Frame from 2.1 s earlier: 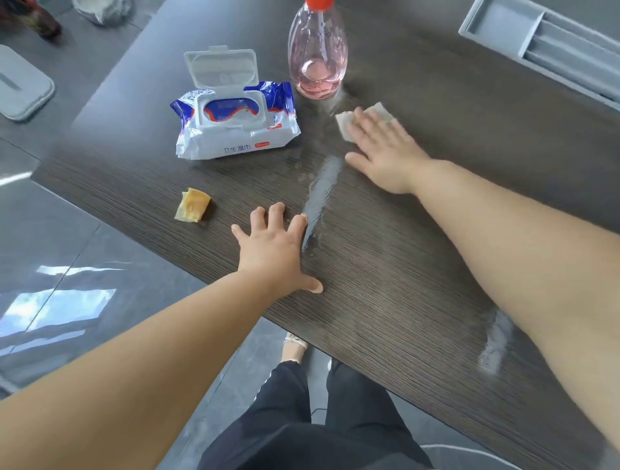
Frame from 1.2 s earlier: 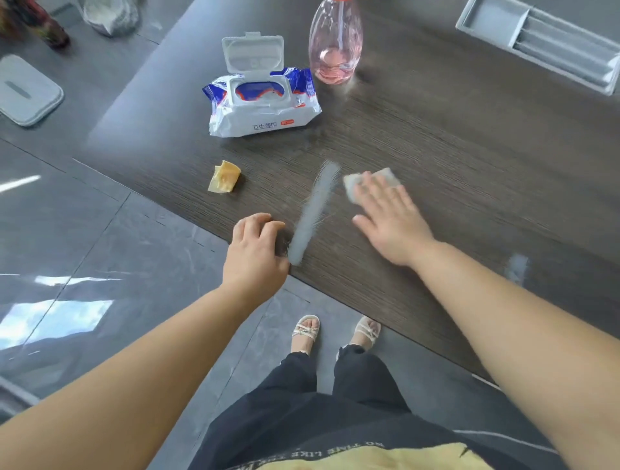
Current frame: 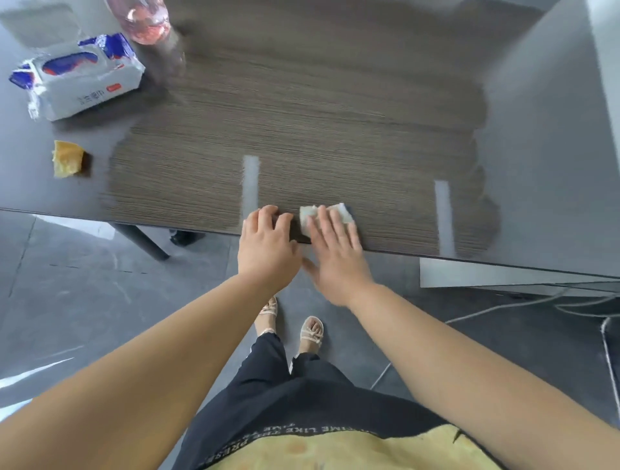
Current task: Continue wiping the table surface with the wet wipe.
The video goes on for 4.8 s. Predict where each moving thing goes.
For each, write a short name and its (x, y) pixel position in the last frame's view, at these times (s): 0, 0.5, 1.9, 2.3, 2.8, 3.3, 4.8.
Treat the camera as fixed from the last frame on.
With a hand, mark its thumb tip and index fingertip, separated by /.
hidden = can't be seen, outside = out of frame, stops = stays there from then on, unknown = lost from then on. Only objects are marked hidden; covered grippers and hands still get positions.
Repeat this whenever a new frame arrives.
white wet wipe: (325, 217) (336, 217) (249, 144) (235, 145) (269, 209) (267, 223) (326, 176)
left hand: (293, 237)/(285, 214) (291, 239)/(283, 207) (199, 217)/(198, 188) (176, 215)/(175, 192) (238, 238)/(246, 214) (235, 242)/(235, 211) (226, 223)/(218, 195)
right hand: (298, 251)/(314, 213) (310, 249)/(326, 209) (228, 178)/(237, 140) (215, 178)/(220, 143) (288, 252)/(282, 211) (276, 232)/(277, 237) (301, 208)/(308, 171)

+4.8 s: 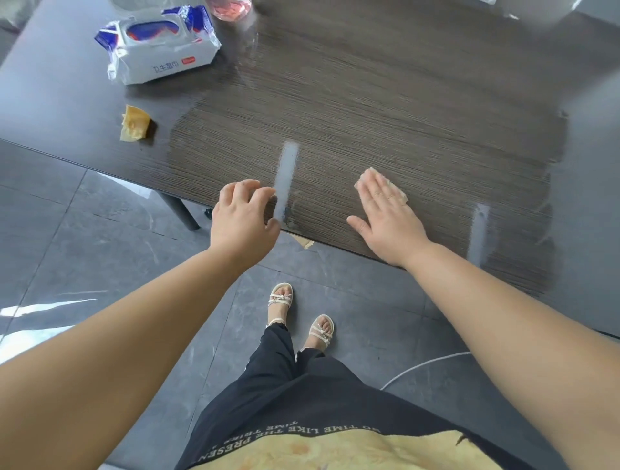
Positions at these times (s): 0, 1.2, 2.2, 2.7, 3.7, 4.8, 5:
white wet wipe: (382, 186) (197, 122) (224, 175) (303, 138) (326, 18) outside outside
left hand: (273, 216)/(269, 185) (171, 180)/(176, 159) (140, 174)/(148, 161) (210, 172)/(209, 151) (236, 106)/(230, 89) (321, 90)/(288, 43) (320, 91)/(290, 53)
right hand: (349, 214)/(363, 177) (191, 159)/(184, 123) (217, 209)/(218, 184) (285, 166)/(295, 137) (304, 39)/(313, 16) outside outside

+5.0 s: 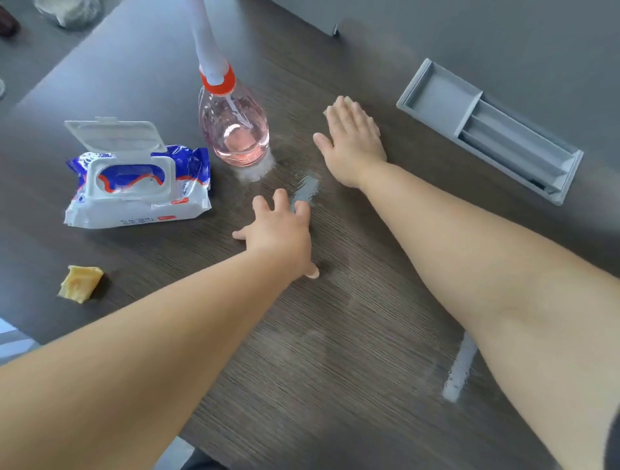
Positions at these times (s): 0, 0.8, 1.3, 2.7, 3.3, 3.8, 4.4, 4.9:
white wet wipe: (346, 112) (399, 148) (435, 164) (534, 267) (593, 299) (591, 378) outside (561, 462)
left hand: (319, 275)/(297, 211) (320, 274)/(299, 211) (398, 304)/(391, 223) (441, 334)/(439, 267) (459, 350)/(476, 295) (433, 404)/(460, 361) outside/(419, 424) outside/(418, 432)
right hand: (320, 132)/(333, 104) (368, 164)/(387, 136) (403, 175)/(421, 149) (496, 274)/(521, 249) (552, 299)/(575, 278) (550, 369)/(576, 351) (510, 455)/(540, 437) (521, 460)/(545, 432)

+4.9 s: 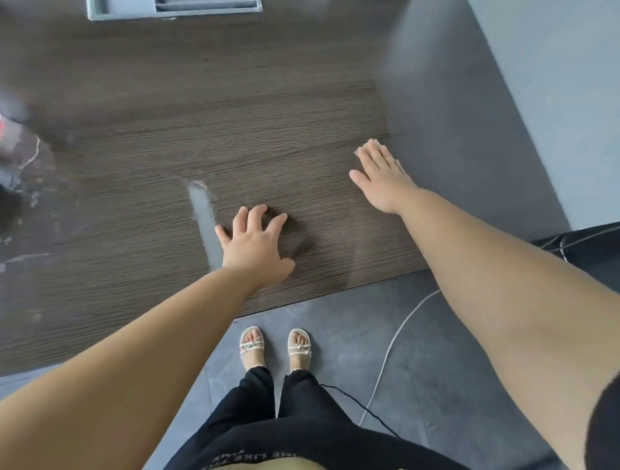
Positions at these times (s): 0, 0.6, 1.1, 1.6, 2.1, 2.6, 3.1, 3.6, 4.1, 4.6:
white wet wipe: (372, 152) (388, 150) (400, 189) (388, 223) (279, 202) (252, 185) (179, 208) (123, 204) (62, 215) (14, 239)
left hand: (292, 257)/(283, 208) (318, 258)/(303, 215) (319, 261)/(303, 212) (283, 277)/(267, 236) (179, 297)/(160, 267) (102, 301)/(88, 273) (81, 328)/(71, 288) (48, 330)/(33, 296) (48, 319)/(32, 292) (49, 323)/(28, 292)
right hand: (353, 172)/(360, 148) (364, 166)/(374, 142) (377, 214)/(387, 183) (366, 247)/(375, 214) (257, 230)/(264, 196) (223, 210)/(239, 178) (155, 241)/(164, 204) (98, 242)/(107, 201) (54, 255)/(44, 216) (37, 271)/(2, 249)

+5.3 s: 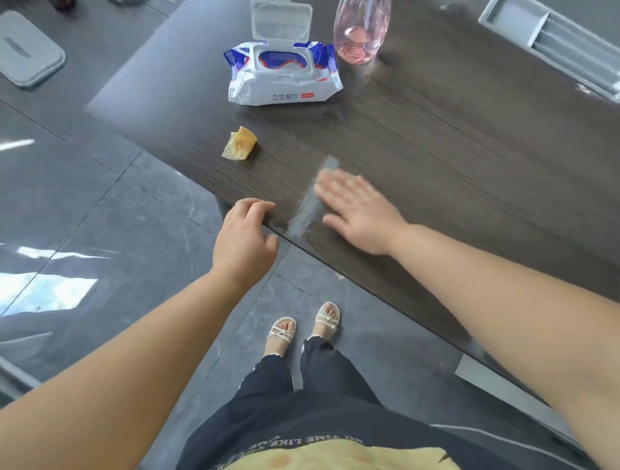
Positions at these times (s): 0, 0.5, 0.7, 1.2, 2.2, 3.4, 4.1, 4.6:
white wet wipe: (334, 183) (284, 227) (290, 227) (283, 228) (306, 242) (507, 360) (567, 397) (482, 344)
left hand: (267, 231)/(268, 201) (242, 236)/(252, 206) (237, 235)/(247, 208) (244, 238)/(254, 212) (295, 256)/(298, 227) (463, 353)/(471, 323) (495, 374)/(507, 348) (374, 290)/(375, 262)
right hand: (321, 213)/(315, 181) (293, 245)/(283, 208) (308, 239)/(303, 234) (285, 234)/(296, 222) (302, 247)/(316, 246) (498, 364)/(510, 358) (553, 399)/(568, 395) (478, 353)/(488, 342)

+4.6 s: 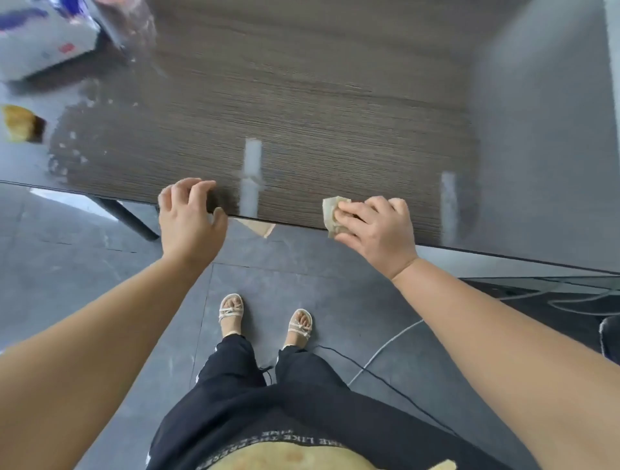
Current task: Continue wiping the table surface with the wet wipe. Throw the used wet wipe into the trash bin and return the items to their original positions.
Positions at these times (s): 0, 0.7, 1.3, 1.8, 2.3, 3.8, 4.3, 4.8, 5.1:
white wet wipe: (335, 215) (98, 181) (84, 176) (89, 132) (64, 100) outside hidden hidden hidden
yellow-stained folded wipe: (19, 123) (19, 123) (19, 123) (31, 115) (45, 91) outside hidden hidden hidden
blue and white wet wipes pack with flip lid: (41, 35) (41, 35) (41, 35) (41, 35) (41, 35) (41, 35) (41, 35) (40, 51) (59, 48)
left hand: (216, 208)/(208, 183) (35, 198)/(34, 170) (5, 164)/(10, 147) (18, 110)/(28, 114) (39, 91)/(30, 87) outside outside outside (11, 26)/(12, 14)
right hand: (335, 224)/(340, 211) (104, 195)/(104, 176) (78, 183)/(95, 180) (90, 125)/(88, 121) (34, 65)/(45, 85) outside outside outside/(11, 1) (39, 36)/(50, 20)

